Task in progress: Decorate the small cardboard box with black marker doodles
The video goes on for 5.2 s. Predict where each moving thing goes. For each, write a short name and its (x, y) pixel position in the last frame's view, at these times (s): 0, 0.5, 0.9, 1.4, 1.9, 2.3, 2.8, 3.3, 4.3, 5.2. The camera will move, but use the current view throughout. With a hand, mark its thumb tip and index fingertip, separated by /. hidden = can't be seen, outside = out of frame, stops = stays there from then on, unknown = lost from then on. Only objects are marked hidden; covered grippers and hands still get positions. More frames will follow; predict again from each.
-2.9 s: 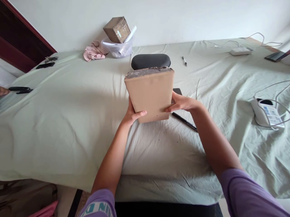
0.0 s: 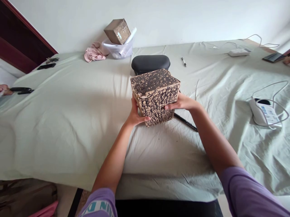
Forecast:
small cardboard box with black doodles: (155, 96) (153, 93) (152, 93) (150, 93) (155, 95) (153, 95) (153, 95) (151, 94) (151, 93) (146, 91)
black marker: (186, 122) (186, 122) (186, 122) (186, 120) (185, 119) (183, 117) (201, 104) (192, 88) (188, 92) (189, 120)
right hand: (165, 112)/(155, 93) (167, 85)/(157, 91) unknown

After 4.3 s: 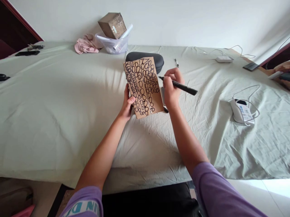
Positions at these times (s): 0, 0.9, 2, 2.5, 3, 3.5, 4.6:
small cardboard box with black doodles: (144, 87) (140, 85) (139, 85) (136, 84) stops
black marker: (179, 86) (179, 117) (175, 117) (175, 117) (170, 115) (170, 117) (168, 113)
black marker cap: (166, 110) (166, 110) (162, 104) (159, 106) (156, 110) (156, 114) hidden
left hand: (134, 97)/(131, 80) (130, 93)/(128, 78) (128, 92)/(127, 79) (124, 90)/(129, 83) (123, 89)/(128, 84) stops
right hand: (165, 69)/(167, 79) (180, 119)/(175, 114) (162, 105)/(162, 105) (160, 107)/(161, 106) (158, 113)/(158, 112) (156, 115)/(160, 112) (161, 109)/(165, 115)

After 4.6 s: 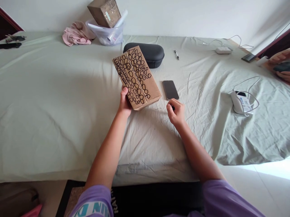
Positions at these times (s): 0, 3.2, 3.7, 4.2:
small cardboard box with black doodles: (136, 78) (155, 55) (164, 61) (159, 82)
black marker: (173, 108) (191, 99) stops
left hand: (125, 84)/(130, 80) (165, 67)/(116, 23) (157, 81)/(121, 20) (153, 67)/(132, 36)
right hand: (166, 103)/(170, 110) (148, 78)/(174, 40) (173, 73)/(171, 35) (169, 68)/(170, 42)

